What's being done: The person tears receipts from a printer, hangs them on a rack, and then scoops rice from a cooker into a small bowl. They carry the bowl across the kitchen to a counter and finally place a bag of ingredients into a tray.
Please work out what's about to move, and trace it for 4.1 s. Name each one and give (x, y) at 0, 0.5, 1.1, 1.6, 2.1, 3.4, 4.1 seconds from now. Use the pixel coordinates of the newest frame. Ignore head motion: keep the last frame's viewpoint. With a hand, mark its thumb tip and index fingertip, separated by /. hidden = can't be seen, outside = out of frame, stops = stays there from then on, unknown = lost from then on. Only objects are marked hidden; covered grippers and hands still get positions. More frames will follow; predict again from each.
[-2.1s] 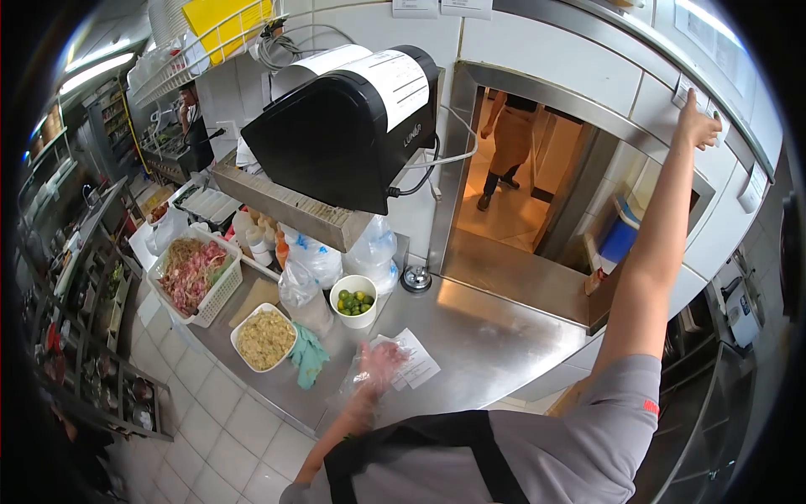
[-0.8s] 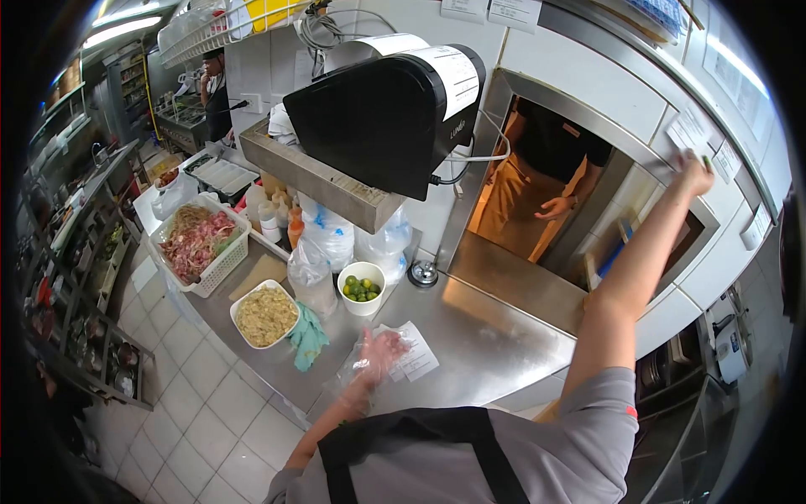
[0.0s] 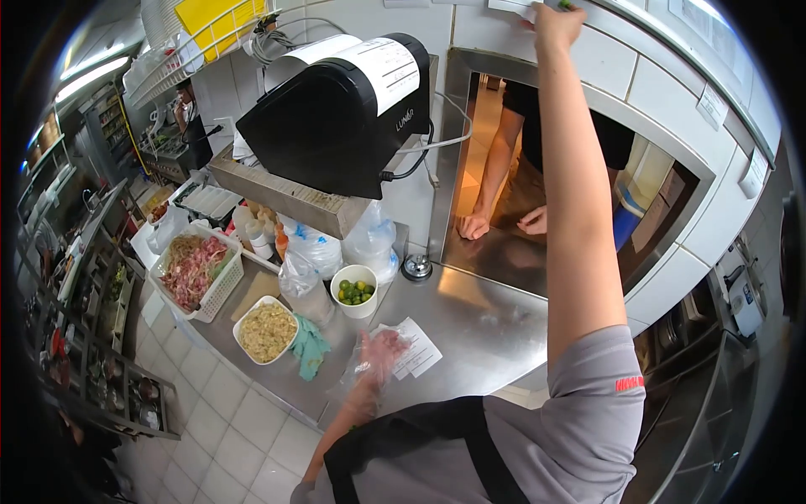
white paper receipt: (712, 107) (712, 107) (713, 104) (616, 58) hidden (414, 341) (434, 335)
left hand: (358, 331)/(393, 336) (358, 331)/(392, 337) (359, 331)/(393, 337) (359, 331)/(395, 336) (346, 336)/(379, 339) (336, 337)/(366, 341) (330, 342)/(356, 342)
right hand: (549, 9)/(571, 6) (733, 124)/(746, 155) (703, 104)/(729, 130) (609, 60)/(633, 68) (576, 19)/(612, 30) (422, 347)/(421, 339) (443, 339)/(440, 330)

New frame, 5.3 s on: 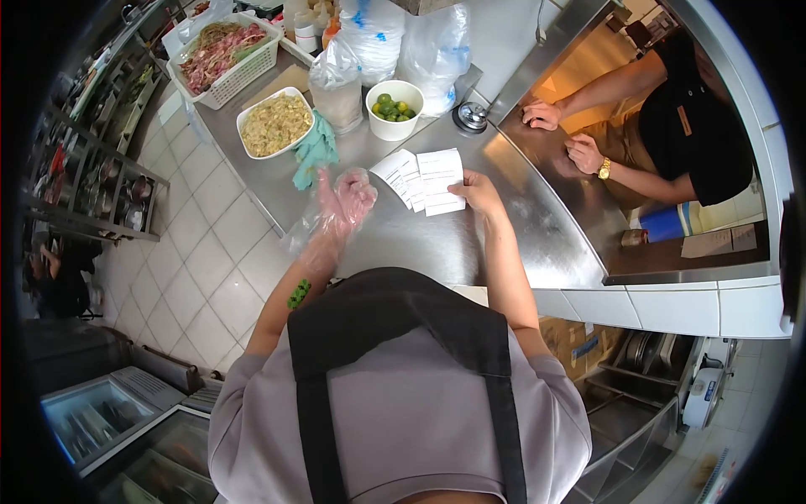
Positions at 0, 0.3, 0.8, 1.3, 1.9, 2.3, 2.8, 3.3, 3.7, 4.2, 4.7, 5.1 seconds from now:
white paper receipt: (441, 180) (435, 176) (407, 178) (327, 173) (135, 209) (100, 187) (90, 143) (104, 86) (115, 55) (138, 19) outside hidden
white paper receipt: (397, 175) (394, 178) (383, 199) (283, 188) (116, 234) (89, 209) (85, 157) (97, 99) (112, 64) (133, 25) (161, 3) (172, 0)
white paper receipt: (414, 186) (409, 185) hidden hidden (126, 214) (96, 195) (88, 145) hidden hidden hidden hidden hidden
left hand: (318, 169)/(351, 180) (304, 188)/(351, 185) (289, 216)/(336, 199) (193, 239)/(227, 207) (113, 251)/(134, 220) (80, 208)/(97, 189) (82, 154)/(88, 150) (94, 98)/(99, 96) (110, 59)/(113, 60) (129, 26)/(133, 23) (158, 2)/(164, 1) outside
right hand: (449, 190)/(445, 177) (443, 184)/(437, 172) (417, 186)/(413, 176) (334, 183)/(335, 168) (142, 213)/(140, 205) (104, 187)/(103, 180) (93, 140)/(93, 136) (104, 87)/(106, 82) (117, 54)/(118, 50) (139, 19)/(141, 16) outside unknown

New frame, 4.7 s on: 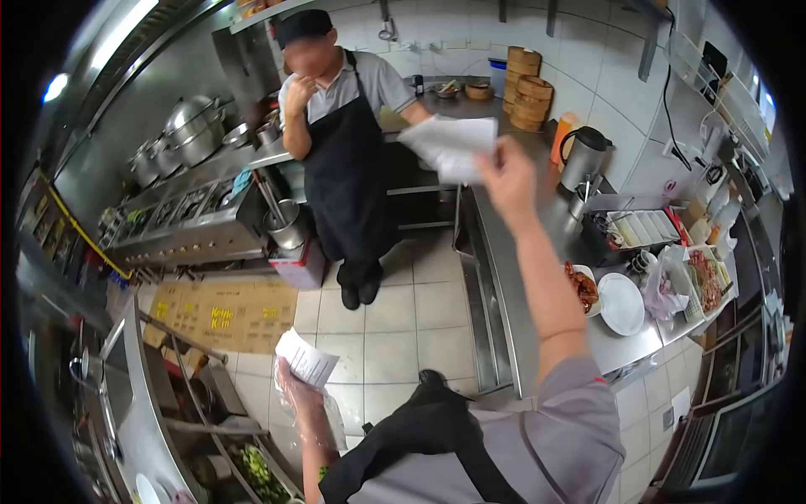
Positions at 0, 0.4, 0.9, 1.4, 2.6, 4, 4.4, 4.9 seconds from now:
white paper receipt: (451, 145) (519, 7) outside outside outside hidden hidden hidden
white paper receipt: (306, 358) (276, 333) (274, 317) (261, 347) (298, 300) (308, 289) stops
left hand: (279, 360)/(286, 347) (255, 338)/(262, 329) (271, 334)/(258, 333) (248, 362)/(247, 358) (278, 307)/(280, 307) (286, 295)/(290, 293) stops
right hand: (479, 157)/(486, 153) (530, 16)/(535, 16) outside (511, 6)/(516, 6) outside stops

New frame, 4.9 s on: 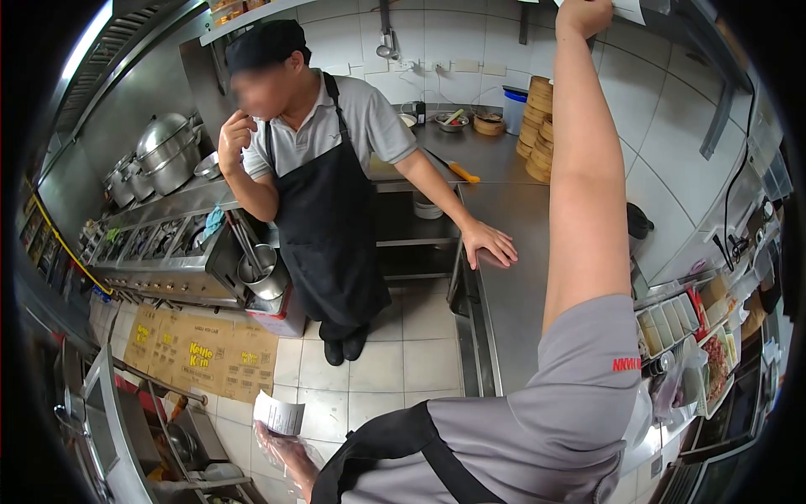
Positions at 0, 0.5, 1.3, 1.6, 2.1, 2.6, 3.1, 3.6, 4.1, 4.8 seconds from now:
white paper receipt: hidden (580, 12) (77, 407) hidden hidden hidden hidden hidden hidden hidden
white paper receipt: (280, 413) (279, 414) outside hidden hidden hidden hidden hidden hidden hidden
left hand: (255, 425)/(262, 413) (256, 426)/(262, 414) outside unknown
right hand: outside (585, 24)/(597, 31) (93, 375)/(87, 347) unknown

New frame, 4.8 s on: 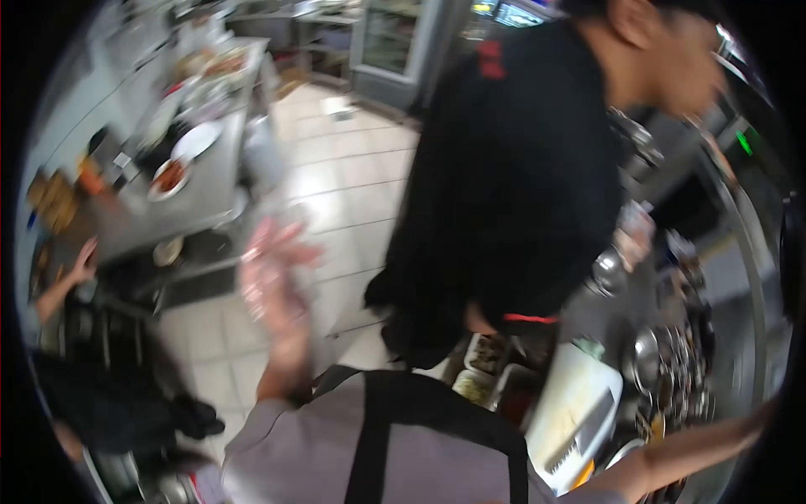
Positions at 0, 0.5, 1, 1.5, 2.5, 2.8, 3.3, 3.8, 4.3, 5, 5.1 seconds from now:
left hand: (273, 273)/(266, 222) (176, 212)/(207, 197) (150, 217)/(177, 208) (214, 104)/(232, 110) (290, 42)/(303, 52) (305, 34)/(316, 45) (308, 25)/(316, 33) (363, 16)/(366, 13) (383, 27)/(391, 32) (316, 75)/(314, 82) (302, 84)/(301, 92)

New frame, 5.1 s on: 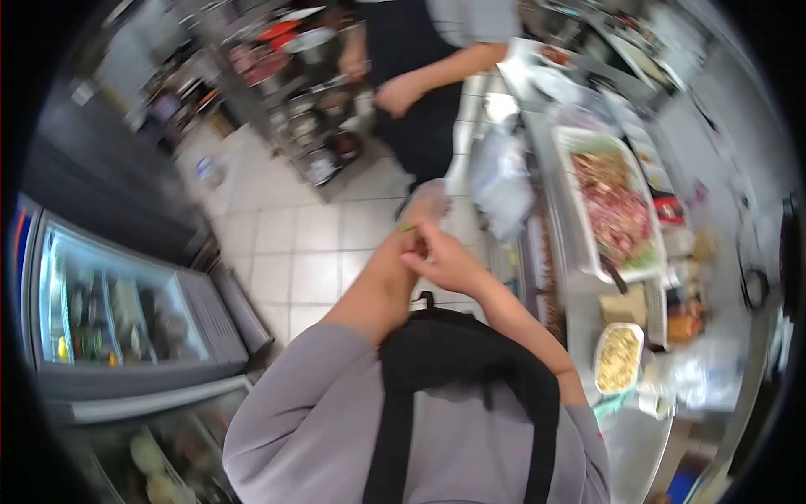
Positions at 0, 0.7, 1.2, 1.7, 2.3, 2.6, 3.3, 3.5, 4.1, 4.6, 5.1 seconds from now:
left hand: (443, 182)/(444, 190) (507, 111)/(526, 122) (522, 77)/(503, 69) (460, 74)/(451, 72) (456, 68)/(448, 69) (469, 67)/(462, 66) (460, 71)/(454, 69) (471, 63)/(465, 62) (506, 50)/(509, 55) (487, 57)/(486, 63) (484, 58)/(487, 65)
right hand: (405, 260)/(408, 229) (640, 249)/(640, 232) (621, 75)/(619, 83) (530, 52)/(537, 46) (526, 49)/(525, 49) (516, 48)/(516, 48) (520, 53)/(520, 53) (528, 42)/(525, 40) (600, 42)/(603, 38) (616, 42)/(620, 33) outside

